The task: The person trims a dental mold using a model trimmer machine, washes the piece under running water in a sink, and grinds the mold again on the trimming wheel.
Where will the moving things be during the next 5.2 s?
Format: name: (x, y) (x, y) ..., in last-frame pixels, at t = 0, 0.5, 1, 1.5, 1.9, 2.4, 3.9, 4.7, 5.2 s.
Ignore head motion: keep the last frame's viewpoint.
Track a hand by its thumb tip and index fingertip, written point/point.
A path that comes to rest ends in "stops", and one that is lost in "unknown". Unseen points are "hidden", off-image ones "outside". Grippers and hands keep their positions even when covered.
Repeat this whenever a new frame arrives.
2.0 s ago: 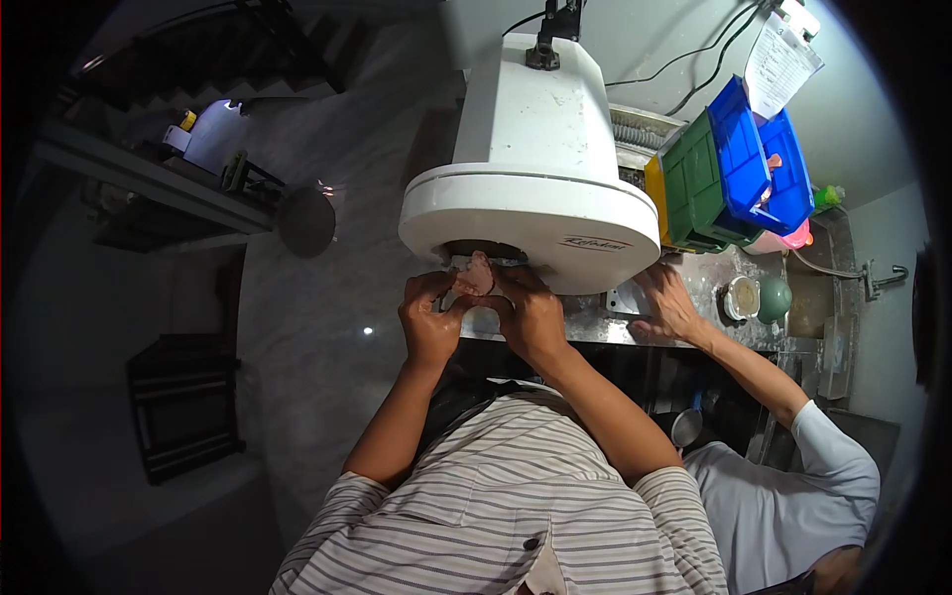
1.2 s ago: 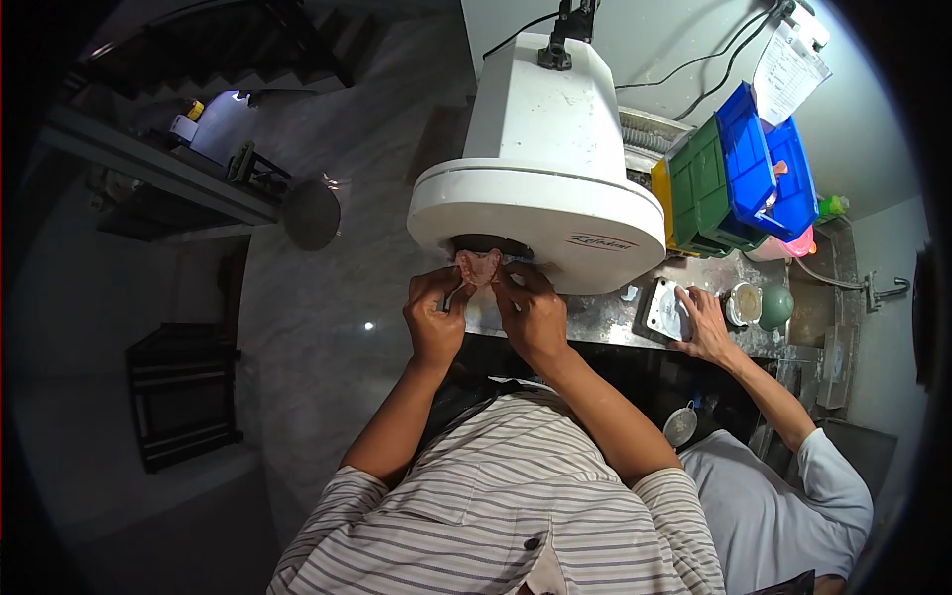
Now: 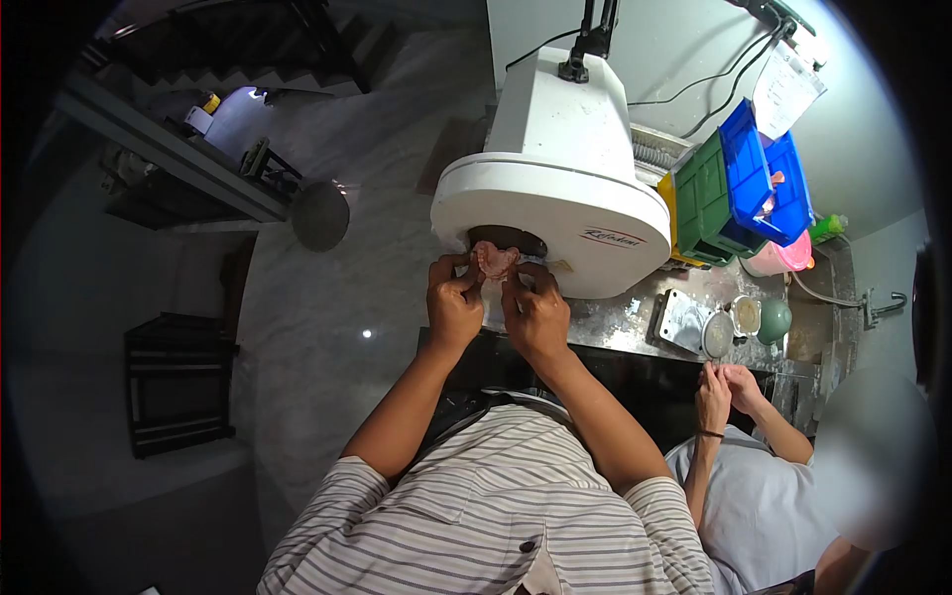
pink dental mold: (495, 260) (490, 284) (515, 300) (491, 263) (499, 251) stops
left hand: (479, 278)/(483, 261) (495, 283)/(482, 269) (505, 309)/(514, 289) (478, 269)/(476, 254) (483, 261)/(480, 257) (492, 247)/(484, 248) (496, 256)/(439, 233) (495, 259)/(461, 199) (497, 266)/(463, 204)
right hand: (508, 292)/(507, 277) (510, 312)/(509, 295) (521, 306)/(520, 288) (509, 270)/(515, 262) (509, 262)/(515, 259) stops

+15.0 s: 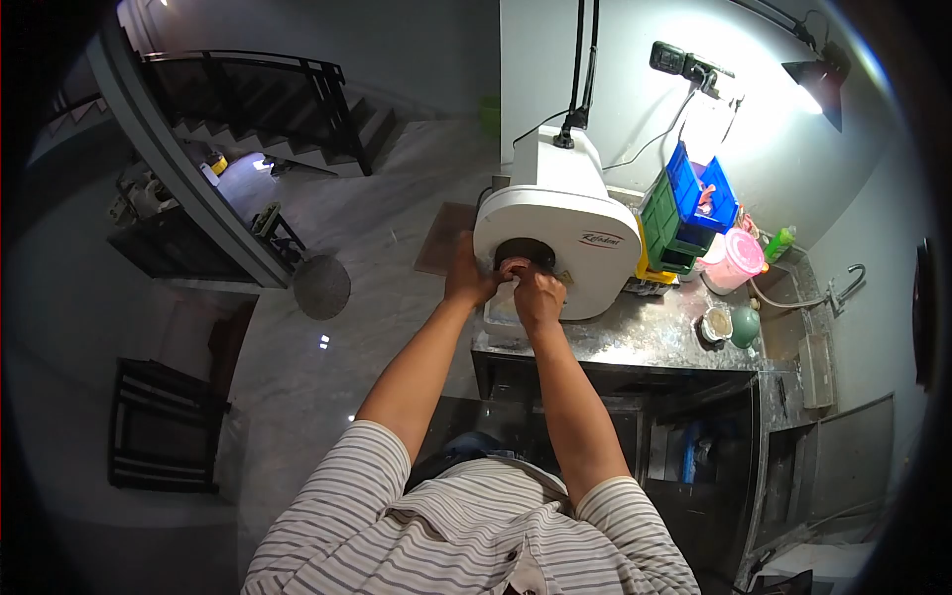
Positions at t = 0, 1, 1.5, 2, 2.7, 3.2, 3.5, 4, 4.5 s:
pink dental mold: (515, 265) (514, 264) (515, 265) (511, 280) (519, 284) (521, 267) stops
left hand: (511, 275)/(486, 238) (515, 273)/(488, 238) (514, 275)/(488, 233) (500, 288)/(473, 264) (516, 283)/(516, 273) (512, 268)/(513, 268) (507, 267)/(506, 268) stops
right hand: (528, 278)/(517, 273) (522, 273)/(521, 273) (522, 272)/(523, 273) (521, 284)/(528, 282) (530, 290)/(534, 286) (529, 270)/(527, 279) (529, 269)/(527, 274) (531, 267)/(525, 270) (528, 271)/(526, 282)

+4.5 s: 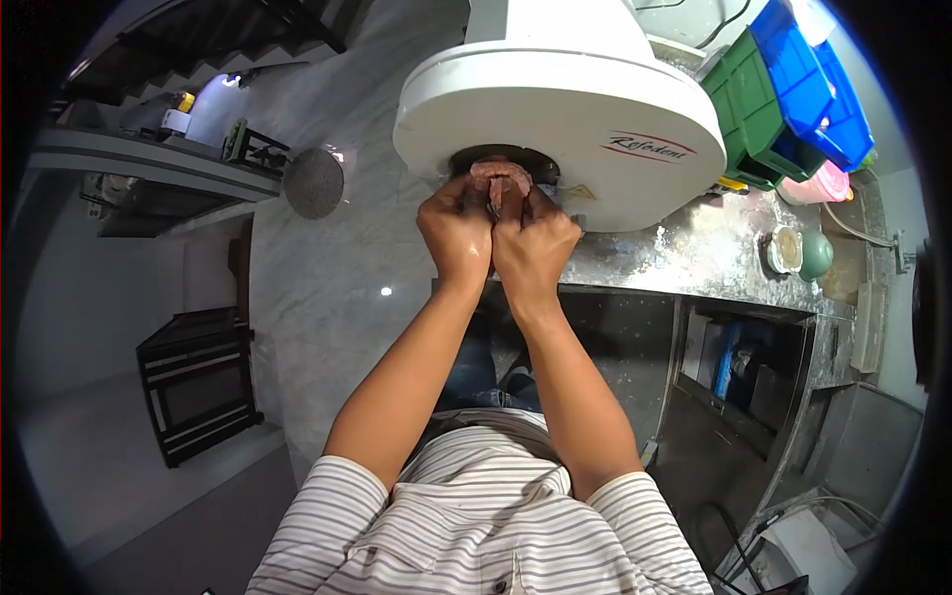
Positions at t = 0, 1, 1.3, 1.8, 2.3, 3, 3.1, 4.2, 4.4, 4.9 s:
pink dental mold: (501, 176) (501, 176) (502, 176) (504, 177) (509, 178) (491, 206) (490, 199) (485, 198) (488, 196) (491, 190)
left hand: (479, 181)/(484, 181) (483, 177)/(490, 182) (481, 177)/(488, 181) (485, 178)/(489, 178) (490, 173)/(493, 173) (486, 225)/(481, 207) (478, 226)/(475, 209) (476, 222)/(467, 213) (477, 221)/(468, 211) (480, 211)/(472, 196)
right hand: (516, 185)/(516, 199) (512, 177)/(511, 195) (513, 179)/(514, 181) (510, 185)/(515, 194) (508, 193)/(516, 205) (521, 210)/(516, 178) (518, 208)/(510, 177) (514, 205)/(516, 206) stops

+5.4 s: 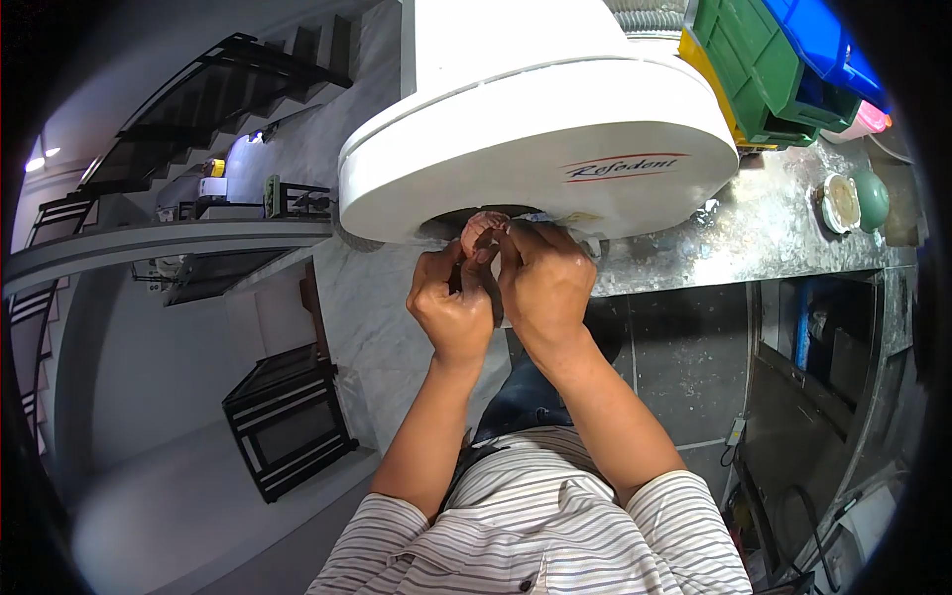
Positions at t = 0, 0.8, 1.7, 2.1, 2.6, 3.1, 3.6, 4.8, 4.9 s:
pink dental mold: (483, 234) (485, 228) (490, 223) (489, 222) (492, 233) (488, 218) (495, 211) (496, 209) (500, 203)
left hand: (475, 253)/(463, 241) (474, 245)/(464, 236) (480, 236)/(464, 230) (473, 239)/(467, 232) (474, 243)/(469, 241) (474, 227)/(389, 232) (495, 232)/(406, 180) (491, 230)/(402, 180) unknown
right hand: (515, 238)/(513, 242) (509, 235)/(513, 235) (508, 229)/(512, 227) (507, 228)/(512, 227) (511, 240)/(515, 239) (507, 220)/(517, 223) (513, 222)/(525, 216) (522, 217)/(526, 214) (523, 217)/(527, 211)

